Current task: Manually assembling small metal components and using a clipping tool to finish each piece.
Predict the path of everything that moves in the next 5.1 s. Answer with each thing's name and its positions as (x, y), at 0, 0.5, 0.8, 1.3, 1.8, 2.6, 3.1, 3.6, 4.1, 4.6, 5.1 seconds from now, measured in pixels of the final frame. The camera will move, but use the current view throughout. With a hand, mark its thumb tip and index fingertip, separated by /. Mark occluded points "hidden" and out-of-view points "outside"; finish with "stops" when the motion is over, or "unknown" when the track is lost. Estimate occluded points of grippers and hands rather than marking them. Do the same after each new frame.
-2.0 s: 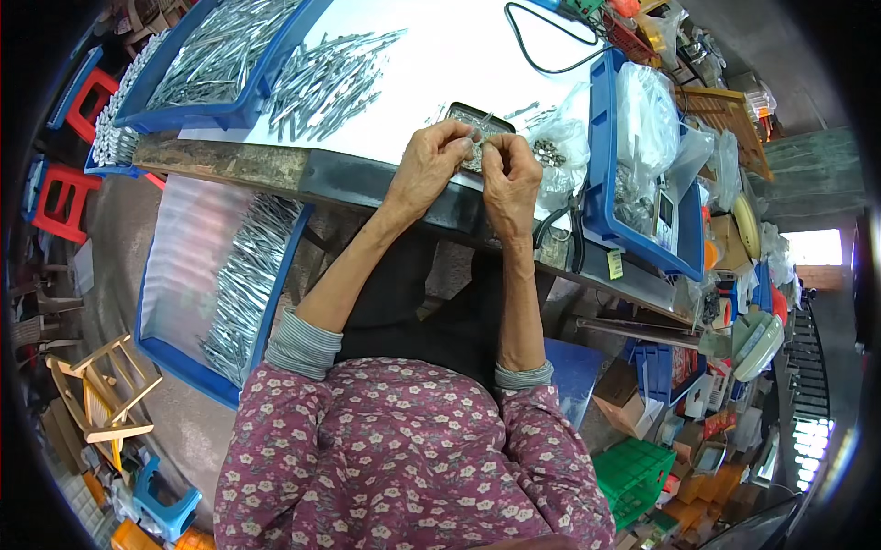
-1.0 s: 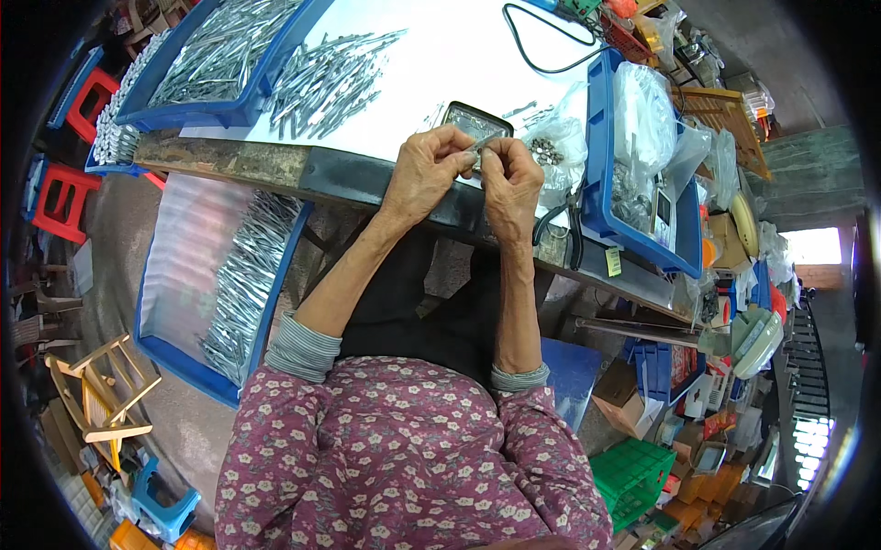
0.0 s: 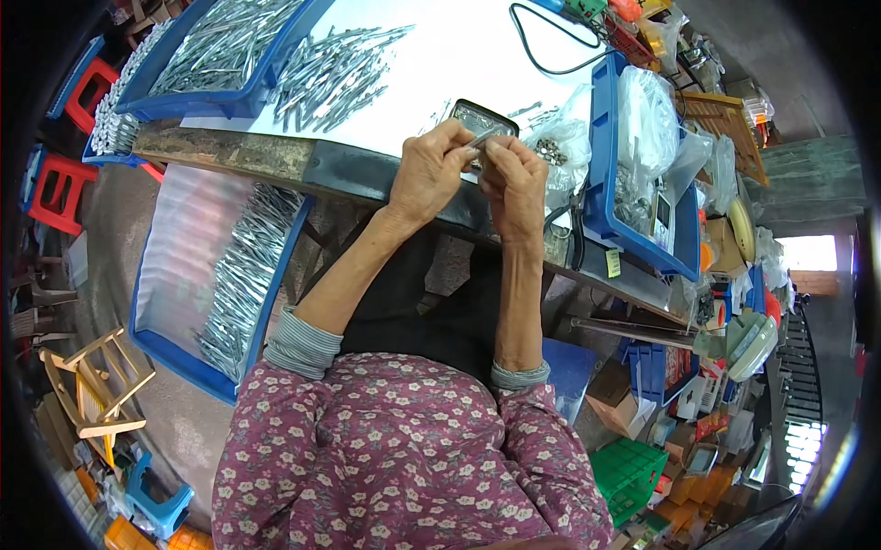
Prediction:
thin silver metal strip: (482, 139) (476, 150) (479, 160) (484, 159) (487, 166) (473, 148) (472, 148) (469, 148) (469, 154) (464, 148) (465, 144)
left hand: (470, 147)/(470, 144) (475, 160)/(476, 159) (472, 167)/(472, 169) (471, 174)/(468, 168) (475, 178)/(481, 168) (460, 164)/(467, 154) (461, 162)/(464, 155) (459, 159)/(462, 153) (456, 164)/(461, 159) (454, 160)/(457, 155) (454, 155)/(460, 150)
right hand: (496, 146)/(489, 154) (498, 128)/(488, 145) (498, 131)/(499, 156) (511, 140)/(501, 167) (556, 154)/(556, 154) (562, 147)/(564, 151) (491, 160)/(495, 154) (471, 162)/(477, 154) (472, 163)/(486, 150) (469, 159)/(483, 143) (476, 152)/(485, 139)

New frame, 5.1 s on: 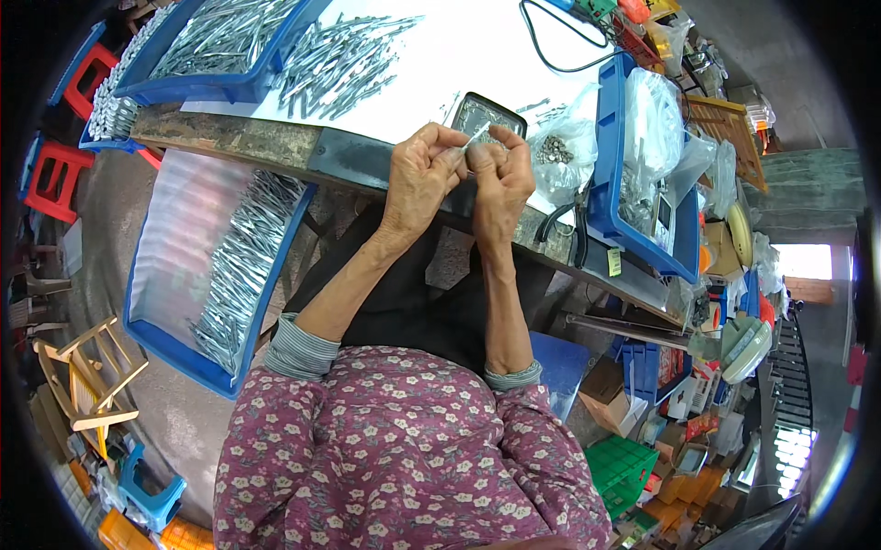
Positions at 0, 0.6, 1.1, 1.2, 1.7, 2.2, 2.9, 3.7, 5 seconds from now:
thin silver metal strip: (474, 137) (479, 144) (472, 158) (473, 158) (462, 117) hidden hidden hidden hidden
left hand: (463, 148)/(469, 144) (466, 152)/(472, 149) (468, 158)/(468, 159) (469, 156)/(466, 158) (452, 125)/(449, 119) (352, 73)/(360, 66) (436, 107)/(440, 96) stops
right hand: (485, 146)/(493, 134) (494, 138)/(485, 133) (485, 140)/(504, 126) (488, 140)/(503, 126) (499, 132)/(496, 120) (480, 152)/(491, 134) (503, 137)/(501, 129) (483, 125)/(492, 126) (484, 124)/(491, 124)

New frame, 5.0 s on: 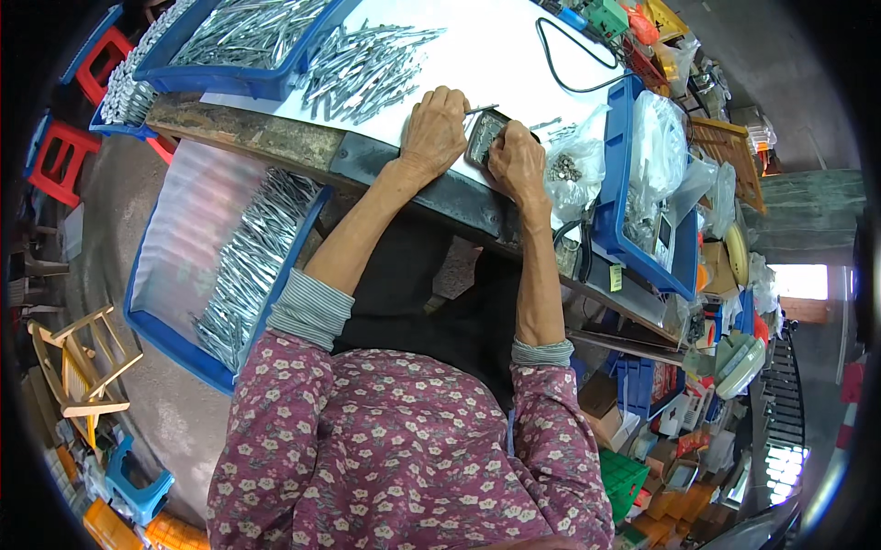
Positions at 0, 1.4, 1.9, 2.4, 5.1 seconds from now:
thin silver metal strip: (479, 110) (490, 115) (507, 136) (509, 138) (502, 150)
left hand: (457, 116)/(459, 110) (472, 125)/(470, 120) (495, 142)/(498, 142) (499, 151)/(502, 144) (488, 159)/(488, 158)
right hand: (498, 138)/(505, 139) (515, 140)/(510, 132) (521, 144)/(523, 138) (514, 148)/(518, 143) (505, 157)/(514, 151)

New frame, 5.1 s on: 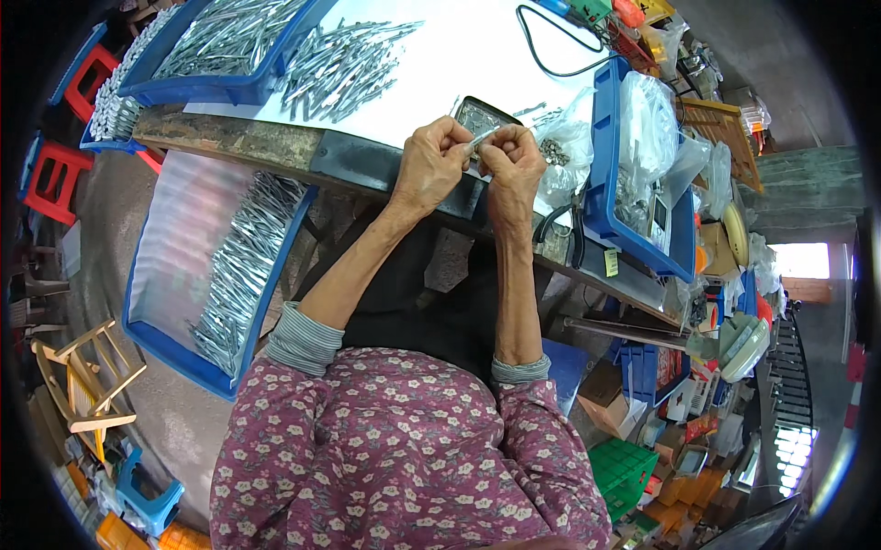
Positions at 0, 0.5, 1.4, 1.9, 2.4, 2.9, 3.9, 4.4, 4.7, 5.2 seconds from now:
right hand: (485, 145)/(494, 138) (496, 144)/(501, 133) (548, 147)/(545, 142) (558, 161)/(556, 157) (552, 157)/(556, 160) (553, 153)/(555, 154) (474, 146)/(482, 139) (474, 145)/(480, 136) (470, 146)/(471, 139) (472, 141)/(480, 134)

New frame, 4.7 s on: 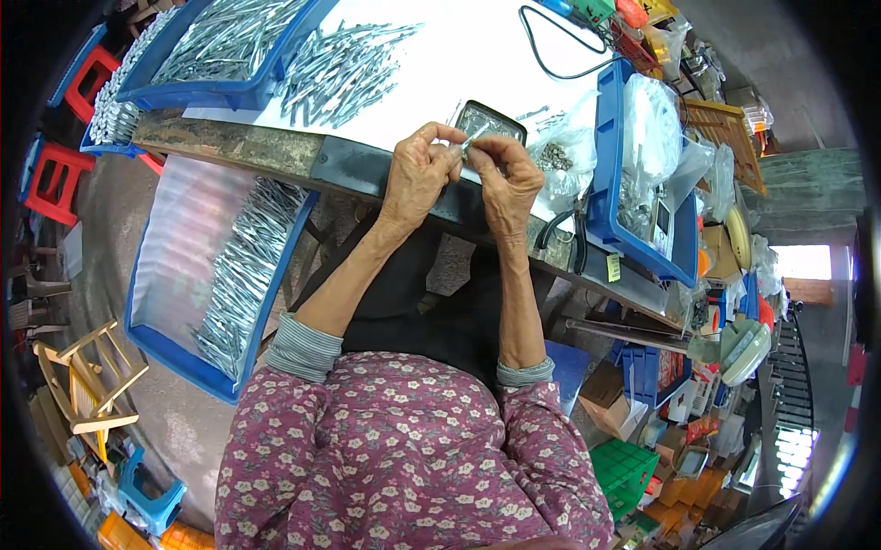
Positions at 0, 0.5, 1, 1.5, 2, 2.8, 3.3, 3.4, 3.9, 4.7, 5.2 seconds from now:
right hand: (474, 152)/(476, 145) (477, 147)/(485, 141) (478, 143)/(490, 131) (477, 136)/(479, 130) (472, 132)/(477, 128) (495, 123)/(489, 116) (471, 130)/(484, 114) (468, 131)/(484, 113) (480, 138)/(489, 115) (478, 153)/(499, 116) (485, 152)/(494, 119)

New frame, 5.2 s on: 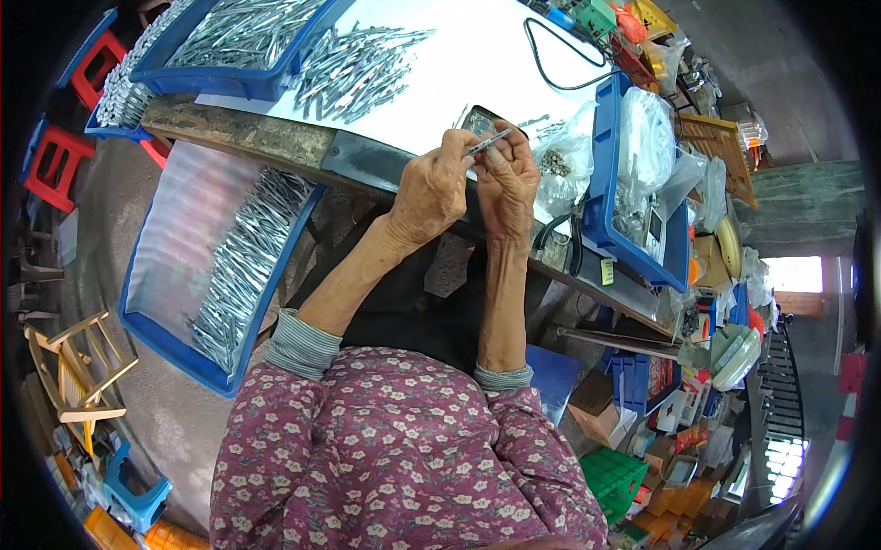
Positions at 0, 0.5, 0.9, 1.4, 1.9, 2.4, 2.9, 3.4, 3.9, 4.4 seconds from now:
thin silver metal strip: (489, 142) (490, 147) (490, 147) (492, 153) (491, 153) (492, 152) (483, 152) (468, 158) (471, 164) (483, 160)
left hand: (467, 160)/(469, 140) (468, 164)/(470, 149) (470, 163)/(472, 149) (469, 169)/(473, 154) (468, 170)/(480, 153) (471, 169)/(486, 153) (467, 164)/(478, 152) (463, 161)/(474, 154) (472, 165)/(479, 161) (478, 162)/(482, 160)

